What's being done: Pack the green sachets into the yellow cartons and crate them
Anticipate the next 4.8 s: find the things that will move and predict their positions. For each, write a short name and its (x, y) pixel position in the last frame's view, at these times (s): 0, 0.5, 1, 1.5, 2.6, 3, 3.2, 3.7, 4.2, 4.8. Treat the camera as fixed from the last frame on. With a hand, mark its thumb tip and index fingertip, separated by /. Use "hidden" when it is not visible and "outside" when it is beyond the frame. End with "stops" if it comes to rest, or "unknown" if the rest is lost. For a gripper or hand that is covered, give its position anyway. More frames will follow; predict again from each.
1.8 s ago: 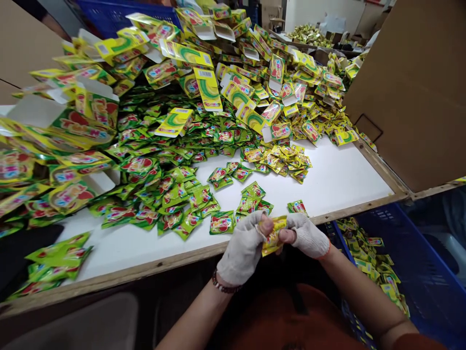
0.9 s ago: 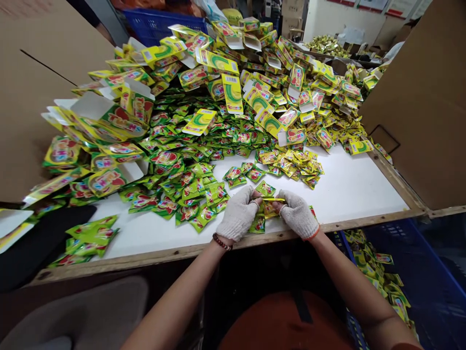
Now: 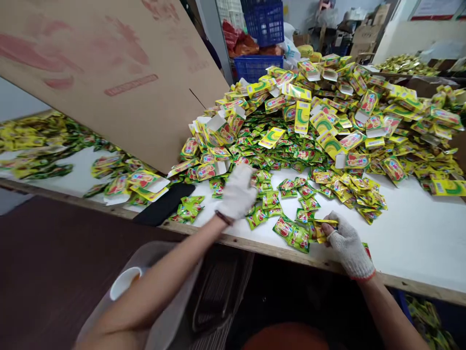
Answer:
bunch of yellow and green sachets: (323, 229) (322, 230) (332, 223) (332, 227) (324, 227) hidden hidden hidden hidden hidden
yellow watermelon-print carton: (205, 171) (215, 169) (305, 223) (307, 227) (315, 232) (319, 227) (316, 234) (316, 236) (316, 239) (315, 240)
left hand: (253, 185)/(257, 175) (219, 176)/(216, 170) (300, 232)/(303, 215) (303, 234)/(305, 221) (306, 236)/(315, 216) (321, 233)/(323, 216) (317, 228)/(308, 214) (314, 228)/(315, 225) (315, 228)/(317, 224) (309, 236)/(319, 232)
right hand: (320, 222)/(322, 226) (321, 221)/(322, 225) (332, 218)/(333, 221) (332, 220)/(334, 226) (329, 236)/(323, 240) (333, 241)/(329, 247) (334, 230)/(332, 223) (324, 232)/(322, 228) (323, 228)/(317, 226) (321, 237)/(309, 231)

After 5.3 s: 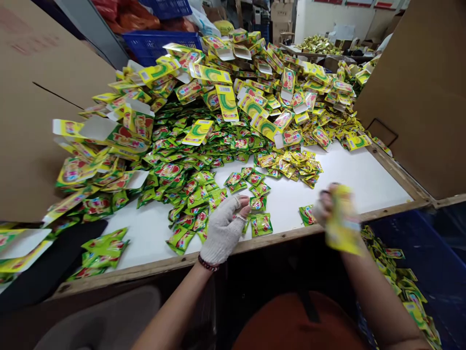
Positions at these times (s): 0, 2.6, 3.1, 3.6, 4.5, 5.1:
yellow watermelon-print carton: hidden hidden (255, 175) (255, 175) (255, 175) (263, 199)
right hand: (338, 191)/(320, 193) (266, 177)/(267, 177) (267, 177)/(270, 179) (268, 175)/(272, 179) (271, 169)/(273, 174) (275, 168)/(281, 174)

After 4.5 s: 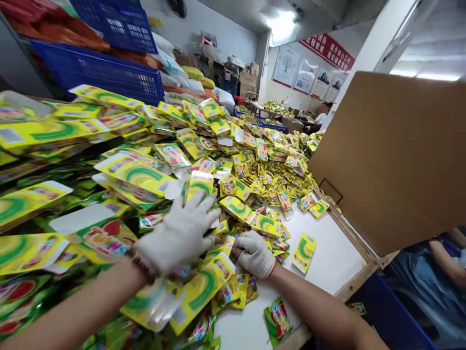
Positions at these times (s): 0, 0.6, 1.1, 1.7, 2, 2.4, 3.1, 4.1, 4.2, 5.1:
yellow watermelon-print carton: (202, 290) (210, 314) (213, 344) stops
left hand: (215, 234)/(220, 218) (199, 336)/(212, 286) (200, 306)/(195, 267) outside outside outside outside outside outside outside
right hand: (229, 251)/(232, 256) (235, 249)/(242, 256) (237, 250)/(240, 254) (264, 233)/(257, 226) unknown

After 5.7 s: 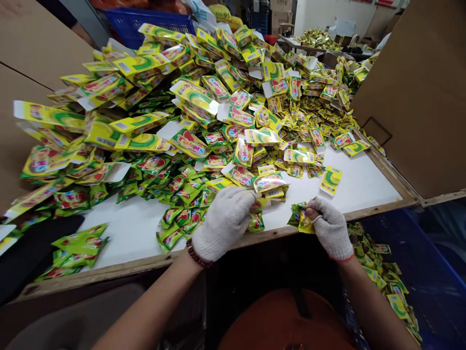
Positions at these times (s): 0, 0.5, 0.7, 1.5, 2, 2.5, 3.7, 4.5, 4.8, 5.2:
bunch of green and yellow sachets: (306, 220) (297, 206) (291, 202) (296, 201) (284, 216) hidden hidden hidden hidden hidden
yellow watermelon-print carton: (255, 205) (261, 207) (258, 205) (257, 211) (267, 220) (270, 220) (275, 210) (269, 217) (269, 217) (283, 210)
left hand: (249, 207)/(260, 198) (262, 217)/(257, 201) (256, 212)/(256, 191) (251, 219)/(254, 200) (257, 226)/(266, 208) (262, 227)/(265, 215) (273, 207)/(269, 197) (268, 208)/(269, 207) (266, 208)/(268, 211) (256, 209)/(259, 201)
right hand: (308, 208)/(305, 210) (298, 194)/(296, 198) (294, 190)/(292, 193) (296, 194)/(290, 198) (285, 206)/(282, 213) (281, 208)/(277, 211) (290, 207)/(283, 204) (276, 205)/(271, 204) (275, 205)/(271, 207) (309, 202)/(301, 198)

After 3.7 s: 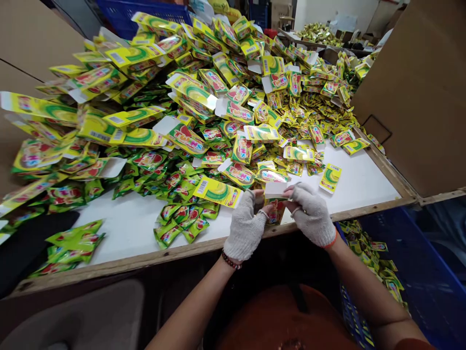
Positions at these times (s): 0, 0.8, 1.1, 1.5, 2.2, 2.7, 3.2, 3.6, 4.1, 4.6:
bunch of green and yellow sachets: hidden hidden hidden hidden (254, 212) (276, 202) (271, 201) (268, 205) (270, 205) (276, 198)
yellow watermelon-print carton: (218, 192) (218, 192) (218, 192) (218, 192) (218, 192) (218, 192) (218, 192) (218, 192) (226, 198) (247, 209)
left hand: (272, 205)/(267, 194) (266, 206)/(267, 205) (265, 206)/(267, 209) (254, 207)/(258, 198) (257, 211)/(250, 216) (265, 203)/(255, 200) (260, 201)/(253, 201) (268, 207)/(263, 204) (227, 204)/(230, 199) (246, 217)/(245, 197)
right hand: (289, 204)/(282, 201) (275, 202)/(270, 202) (274, 203)/(270, 205) (308, 200)/(300, 196) (296, 167)/(295, 162) (284, 199)/(285, 199) (276, 197)/(277, 199) (270, 204)/(272, 198) (271, 203)/(270, 198) (276, 192)/(272, 187)

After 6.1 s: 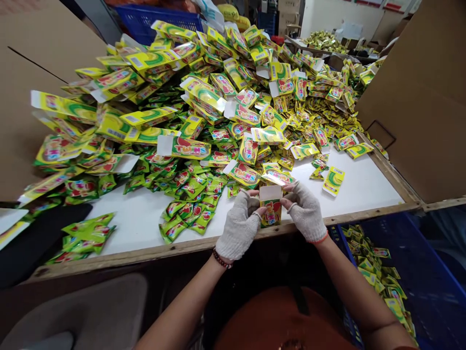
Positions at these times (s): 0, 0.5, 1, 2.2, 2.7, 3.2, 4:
left hand: (266, 206)/(261, 193) (265, 203)/(265, 196) (264, 208)/(267, 209) (250, 198)/(250, 202) unknown
right hand: (281, 200)/(280, 192) (274, 199)/(270, 196) (275, 204)/(271, 207) (287, 166)/(288, 164) (291, 179)/(283, 188) (302, 194)/(303, 193) (282, 211)/(282, 200)

